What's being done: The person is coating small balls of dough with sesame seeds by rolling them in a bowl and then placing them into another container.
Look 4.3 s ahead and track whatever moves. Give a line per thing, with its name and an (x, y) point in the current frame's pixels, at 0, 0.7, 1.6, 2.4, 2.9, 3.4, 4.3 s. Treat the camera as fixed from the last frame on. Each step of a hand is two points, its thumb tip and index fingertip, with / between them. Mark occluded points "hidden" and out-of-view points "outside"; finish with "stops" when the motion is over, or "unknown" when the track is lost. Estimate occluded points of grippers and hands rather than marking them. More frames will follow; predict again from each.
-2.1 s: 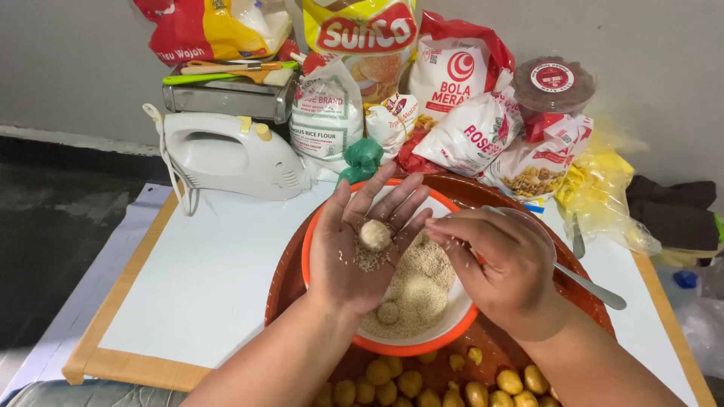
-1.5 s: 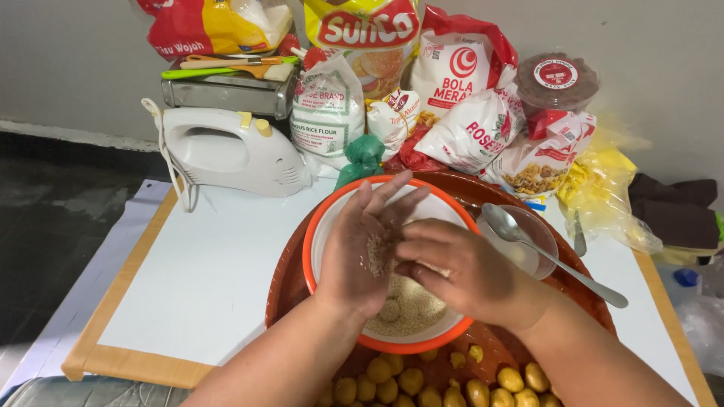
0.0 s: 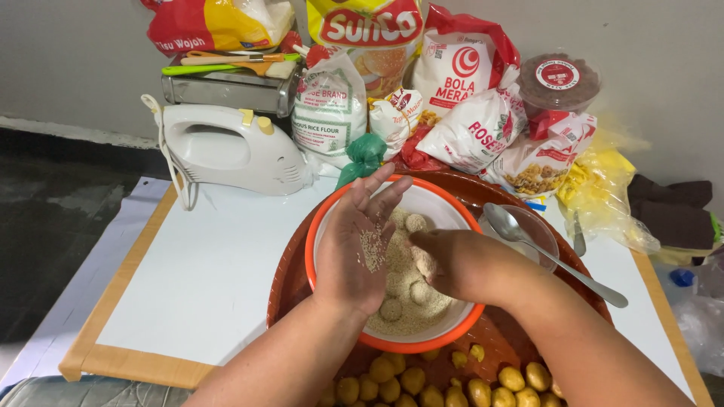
sesame-coated dough ball: hidden hidden (393, 226) (391, 227) hidden hidden (394, 254)
left hand: (361, 186)/(393, 168) (348, 180)/(398, 165) (344, 175)/(395, 155) (340, 173)/(389, 151) (347, 177)/(400, 162) (360, 181)/(409, 167) (372, 181)/(424, 174)
right hand: (441, 276)/(418, 256) (381, 301)/(360, 240) (410, 269)/(396, 211) (415, 274)/(397, 220) (401, 315)/(368, 259) (397, 281)/(385, 219) (409, 268)/(386, 243)

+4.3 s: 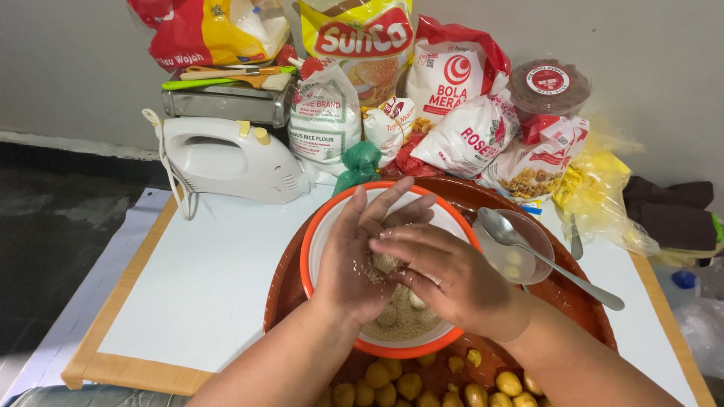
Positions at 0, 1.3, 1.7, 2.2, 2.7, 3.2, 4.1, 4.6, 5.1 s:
sesame-coated dough ball: (386, 259) (394, 226) stops
left hand: (361, 187)/(413, 180) (350, 192)/(382, 171) (322, 187)/(373, 162) (315, 186)/(366, 160) (342, 186)/(393, 170) (337, 187)/(389, 168) (349, 191)/(387, 178) (343, 189)/(387, 176) (344, 186)/(385, 169)
right hand: (400, 273)/(376, 248) (403, 259)/(398, 235) (402, 256)/(367, 218) (392, 299)/(368, 245) (380, 316)/(354, 254) (393, 280)/(382, 217) (401, 280)/(376, 228) (434, 237)/(406, 233) (403, 260)/(398, 248)

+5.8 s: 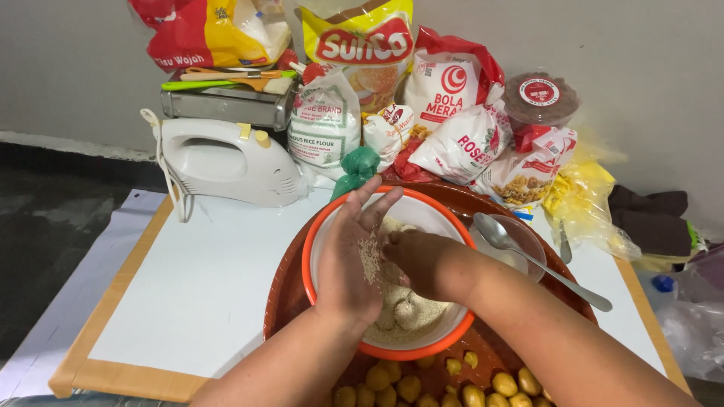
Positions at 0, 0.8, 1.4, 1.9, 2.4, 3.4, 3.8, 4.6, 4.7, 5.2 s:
left hand: (353, 197)/(376, 171) (353, 198)/(395, 185) (330, 188)/(376, 168) (355, 191)/(400, 178) (346, 190)/(396, 175) (353, 192)/(402, 177) (358, 193)/(402, 177) (338, 199)/(365, 177) (342, 205)/(358, 171) (346, 209)/(359, 173)
right hand: (400, 282)/(389, 263) (395, 259)/(364, 224) (405, 298)/(378, 235) (393, 319)/(370, 257) (399, 278)/(387, 230) (391, 301)/(371, 248) (407, 274)/(382, 240) (402, 270)/(384, 279) (394, 279)/(386, 287) (398, 277)/(379, 264)

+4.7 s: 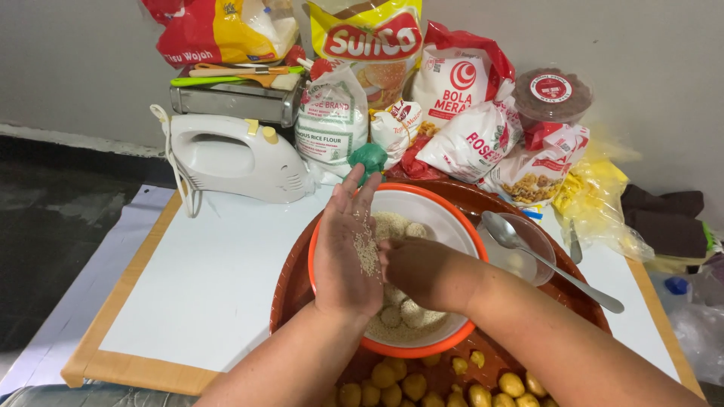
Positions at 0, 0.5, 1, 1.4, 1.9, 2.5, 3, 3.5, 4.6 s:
sesame-coated dough ball: hidden hidden (383, 240) (386, 234) (387, 238) (392, 232) (388, 240) hidden (404, 267)
left hand: (349, 199)/(365, 165) (352, 203)/(366, 167) (340, 188)/(386, 167) (343, 186)/(392, 166) (336, 181)/(383, 159) (347, 185)/(391, 167) (341, 183)/(390, 159) (361, 184)/(407, 168) (340, 183)/(388, 169)
right hand: (400, 275)/(392, 283) (404, 273)/(385, 259) (404, 257)/(374, 215) (393, 275)/(382, 214) (410, 305)/(385, 246) (402, 283)/(392, 220) (415, 307)/(384, 248) (395, 305)/(377, 245) (424, 272)/(396, 255)

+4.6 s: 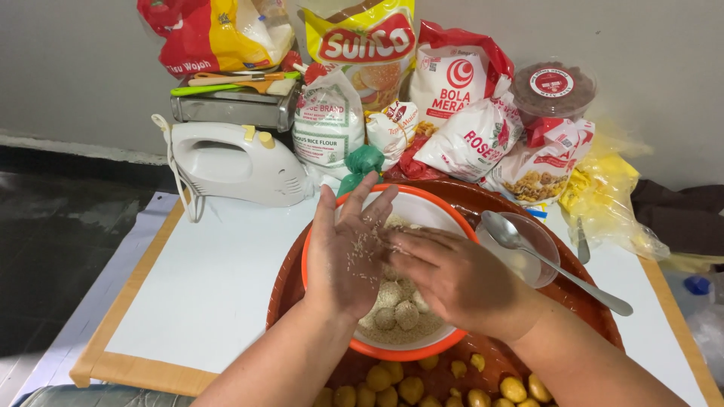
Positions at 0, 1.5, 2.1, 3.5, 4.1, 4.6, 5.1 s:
left hand: (324, 187)/(377, 171) (326, 188)/(373, 172) (335, 189)/(385, 176) (338, 188)/(380, 168) (340, 187)/(376, 168) (342, 189)/(374, 165) (350, 192)/(377, 167)
right hand: (415, 274)/(386, 257) (420, 278)/(401, 264) (403, 281)/(354, 252) (431, 262)/(390, 233) (426, 248)/(414, 240) (421, 252)/(420, 253) (419, 249)/(418, 265)

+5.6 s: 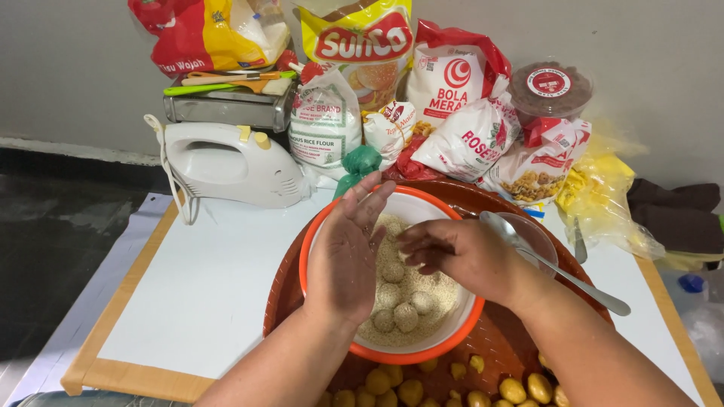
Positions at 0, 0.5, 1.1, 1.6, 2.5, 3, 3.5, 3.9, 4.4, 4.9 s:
sesame-coated dough ball: (391, 231) (391, 231) (391, 231) (391, 231) (391, 231) (391, 231) (391, 231) (391, 231) (383, 261) (375, 292)
left hand: (350, 195)/(375, 169) (352, 197)/(375, 170) (351, 195)/(381, 170) (354, 197)/(382, 171) (352, 195)/(388, 178) (355, 202)/(387, 178) (350, 200)/(385, 176) (350, 200)/(373, 171) (335, 196)/(355, 169) (317, 191)/(337, 162)
right hand: (418, 258)/(398, 241) (415, 260)/(409, 249) (413, 257)/(411, 246) (438, 243)/(424, 204) (417, 284)/(374, 247) (477, 200)/(463, 191) (426, 252)/(406, 239) (411, 256)/(406, 249) (388, 245)/(391, 226) (367, 272)/(356, 264)

